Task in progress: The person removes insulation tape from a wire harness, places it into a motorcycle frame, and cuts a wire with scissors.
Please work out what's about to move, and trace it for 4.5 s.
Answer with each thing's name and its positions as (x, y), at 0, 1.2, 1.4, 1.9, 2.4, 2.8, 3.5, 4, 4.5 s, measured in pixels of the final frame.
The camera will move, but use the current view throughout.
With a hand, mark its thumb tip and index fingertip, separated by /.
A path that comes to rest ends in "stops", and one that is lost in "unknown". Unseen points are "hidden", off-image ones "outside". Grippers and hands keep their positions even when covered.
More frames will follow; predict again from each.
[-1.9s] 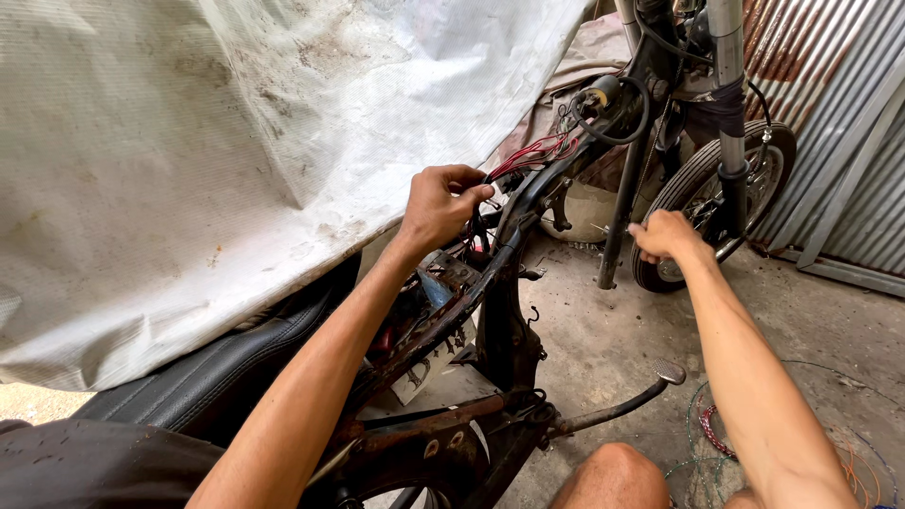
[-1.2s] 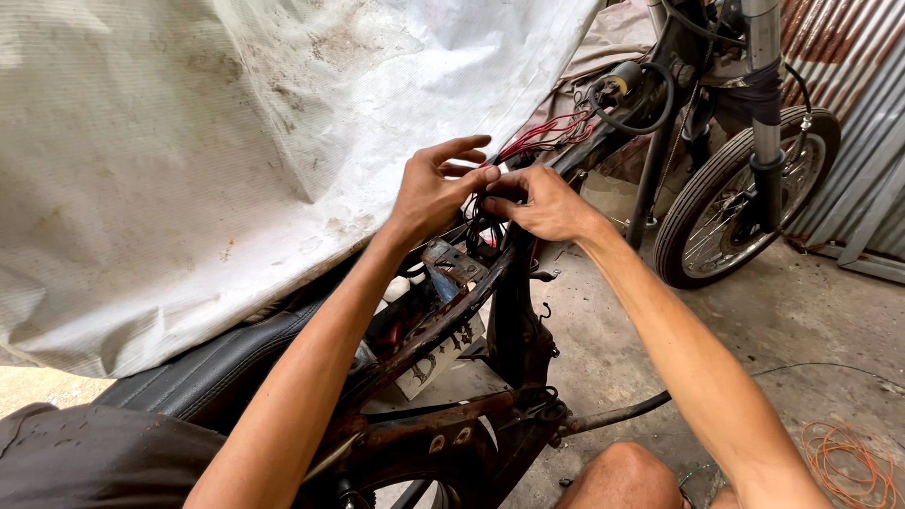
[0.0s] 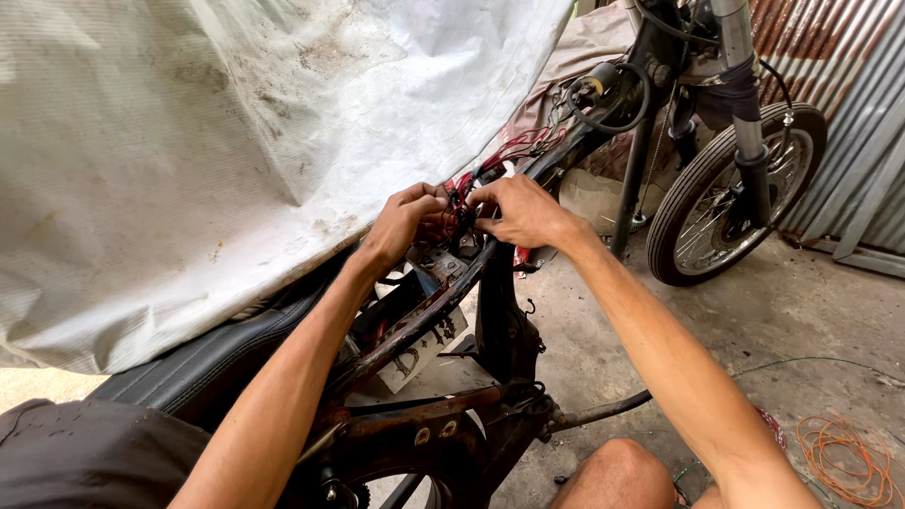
red and black wire harness: (460, 202) (455, 206) (466, 207) (485, 196) (476, 189) (481, 199) (510, 170) (474, 184) (457, 187)
left hand: (448, 202)/(452, 201) (462, 212)/(463, 215) (468, 209)/(470, 197) (471, 230)/(474, 208) (465, 199)/(472, 187) (416, 159)/(431, 145) (532, 101)/(565, 60) (452, 106)/(448, 54) (454, 240)/(457, 234)
right hand: (472, 217)/(459, 211) (484, 230)/(481, 218) (488, 221)/(490, 214) (455, 174)/(453, 164) (458, 169)/(451, 154) (507, 169)/(497, 192) (500, 187)/(537, 173) (480, 203)/(478, 190) (461, 182)/(457, 169)

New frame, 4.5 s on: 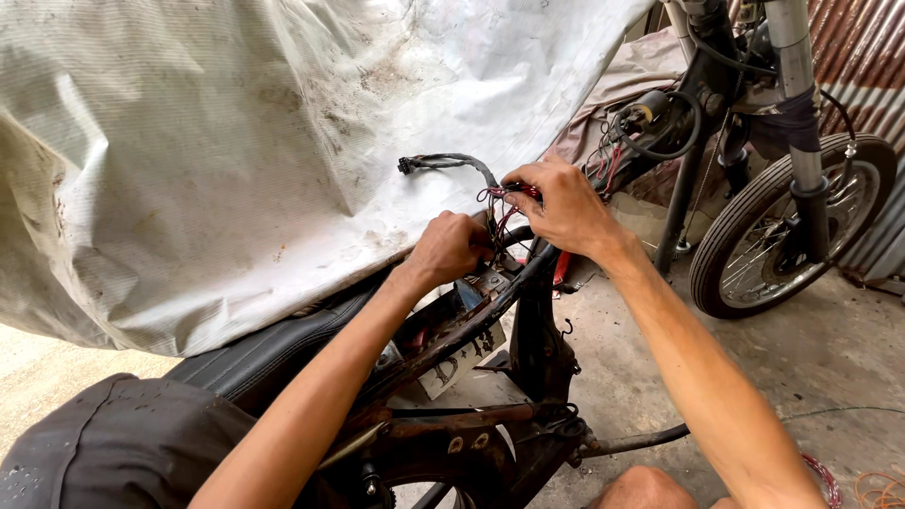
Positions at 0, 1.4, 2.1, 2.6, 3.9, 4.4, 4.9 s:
red and black wire harness: (501, 202) (512, 205) (506, 204) (523, 205) (528, 212) (524, 214) (538, 211)
left hand: (494, 253)/(497, 247) (441, 302)/(443, 282) (448, 280)/(449, 275) (449, 257)/(442, 268) (453, 246)/(449, 268) (472, 224)/(454, 254) (484, 206)/(464, 252)
right hand: (506, 197)/(503, 185) (514, 216)/(512, 186) (488, 233)/(489, 235) (503, 245)/(507, 240) (493, 255)/(511, 254) (494, 252)/(502, 251) (495, 257)/(497, 240)

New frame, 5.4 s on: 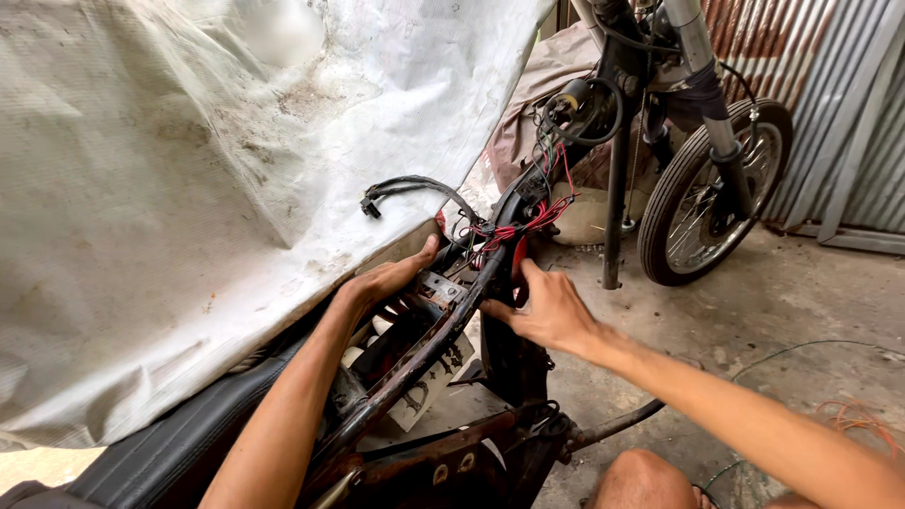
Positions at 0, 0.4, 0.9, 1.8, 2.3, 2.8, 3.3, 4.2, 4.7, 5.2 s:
black-handled scissors: hidden hidden hidden (576, 419) (533, 328) (511, 317) (505, 319) (509, 314) (514, 285) (550, 300)
left hand: (431, 235)/(419, 285) (449, 230)/(437, 256) (497, 254)/(485, 270) (488, 253)/(485, 267) (490, 253)/(486, 266) (484, 253)/(480, 269) (482, 255)/(479, 272) (481, 256)/(478, 270) (477, 256)/(473, 274) (475, 275)/(469, 284)
right hand: (482, 307)/(519, 294) (501, 335)/(528, 338) (549, 350)/(563, 348) (608, 432)/(604, 417) (542, 326)/(521, 366) (522, 317)/(490, 356) (491, 335)/(488, 353) (503, 327)/(493, 355) (499, 299)/(504, 325) (531, 310)/(542, 326)

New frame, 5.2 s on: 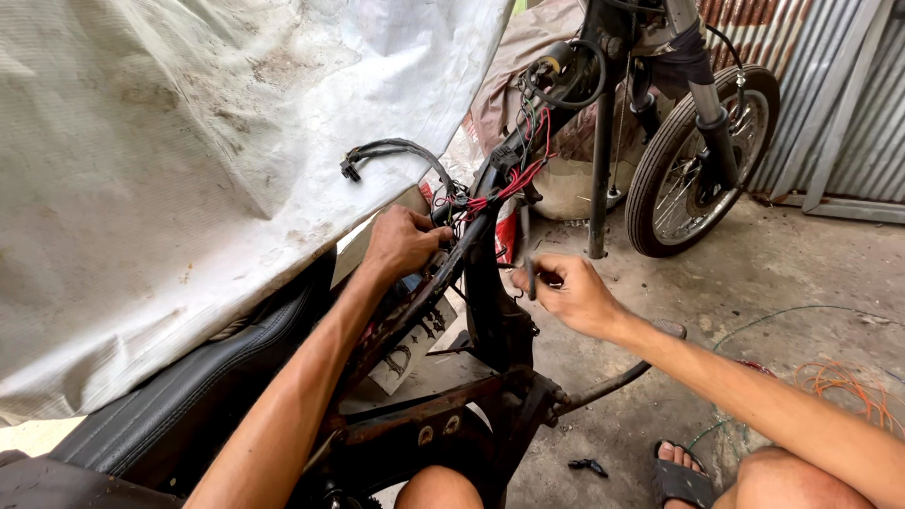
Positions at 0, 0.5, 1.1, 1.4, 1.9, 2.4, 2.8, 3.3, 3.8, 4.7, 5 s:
red and black wire harness: (458, 205) (461, 208) (477, 210) (476, 209) (463, 210) stops
black-handled scissors: (529, 263) (518, 386) (523, 423) (525, 425) (532, 432) stops
black relay with thick cables: hidden hidden hidden hidden hidden (503, 266) (509, 261) (517, 271) (512, 266) (557, 319) (577, 343)
left hand: (453, 239)/(448, 249) (461, 232)/(450, 255) (471, 237)/(455, 249) (422, 233)/(413, 239) (408, 233)/(406, 230) (411, 233)/(412, 236) (412, 233)/(411, 228) (498, 354)/(468, 296) (477, 320)/(464, 310) (481, 325)/(478, 330) (559, 311)/(535, 307)
right hand: (507, 269)/(518, 285) (534, 397)/(540, 388) (538, 431)/(548, 410) (541, 428)/(545, 407) (546, 290)/(541, 286) (498, 278)/(503, 285) (508, 271)/(499, 267) (521, 280)/(512, 281) (491, 275)/(489, 268) (502, 353)/(507, 346) (497, 329)/(512, 357)

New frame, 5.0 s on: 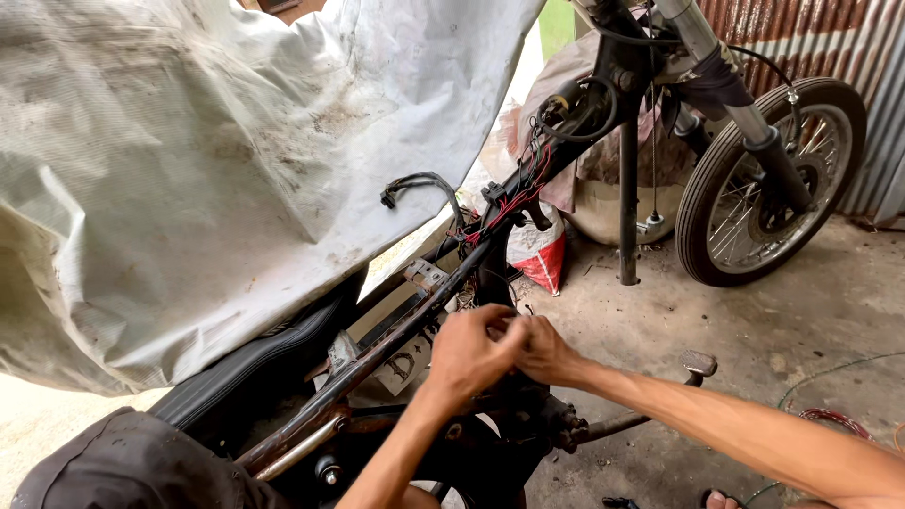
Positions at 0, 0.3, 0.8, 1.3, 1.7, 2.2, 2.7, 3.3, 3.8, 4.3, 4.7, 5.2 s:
black relay with thick cables: (560, 358) (575, 384) (611, 350) (581, 381) (559, 396) (572, 398) (576, 384) (581, 385) (566, 390) (577, 397) (571, 367) (585, 348)
left hand: (532, 324)/(519, 321) (499, 326)/(503, 327) (539, 352)/(540, 357) (529, 398)/(518, 393) (536, 340)/(544, 331) (548, 346)/(546, 347) (544, 338)/(552, 337) (526, 343)/(530, 322) (518, 337)/(508, 316) (528, 323)/(500, 291) (530, 323)/(531, 320) (587, 356)/(575, 344)
right hand: (478, 339)/(491, 366) (537, 337)/(553, 363) (567, 307)/(585, 333) (551, 342)/(561, 372) (529, 348)/(545, 389) (538, 345)/(555, 382) (555, 325)/(547, 337) (533, 322)/(554, 359) (543, 340)/(544, 336) (544, 335)/(534, 326) (545, 340)/(540, 323) (567, 342)/(563, 337)

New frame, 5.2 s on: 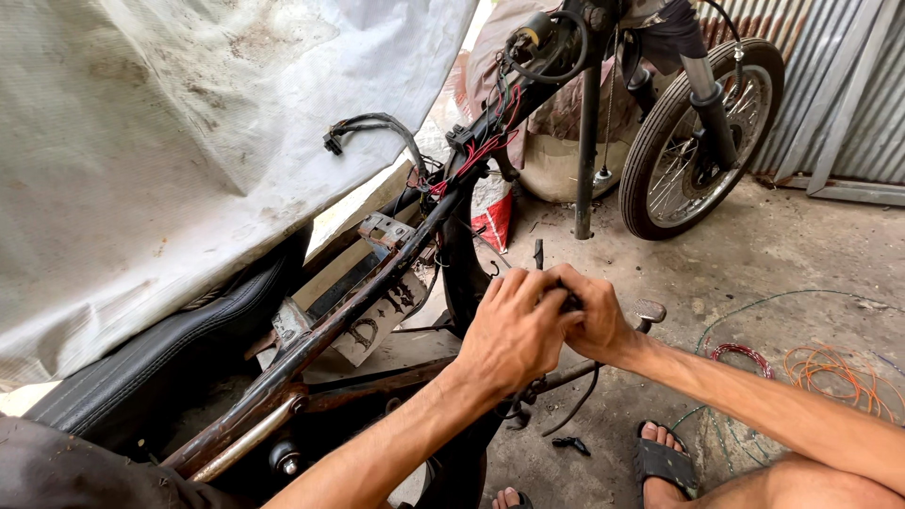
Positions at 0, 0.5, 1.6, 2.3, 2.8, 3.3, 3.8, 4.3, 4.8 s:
black relay with thick cables: (568, 304) (573, 320) (566, 309) (563, 313) (577, 333) (561, 334) (574, 308) stops
left hand: (576, 313)/(562, 301) (514, 266)/(551, 267) (548, 306)/(542, 282) (545, 242)/(511, 215) (517, 278)/(535, 231) (513, 282)/(512, 237) (523, 299)/(521, 270) (511, 260)/(512, 225) (527, 275)/(545, 272)
right hand: (545, 299)/(542, 294) (539, 270)/(541, 296) (549, 284)/(540, 279) (551, 280)/(546, 293) (527, 272)/(533, 287) (526, 292)/(520, 306) (543, 290)/(538, 284) (547, 283)/(538, 281) (530, 272)/(536, 277)

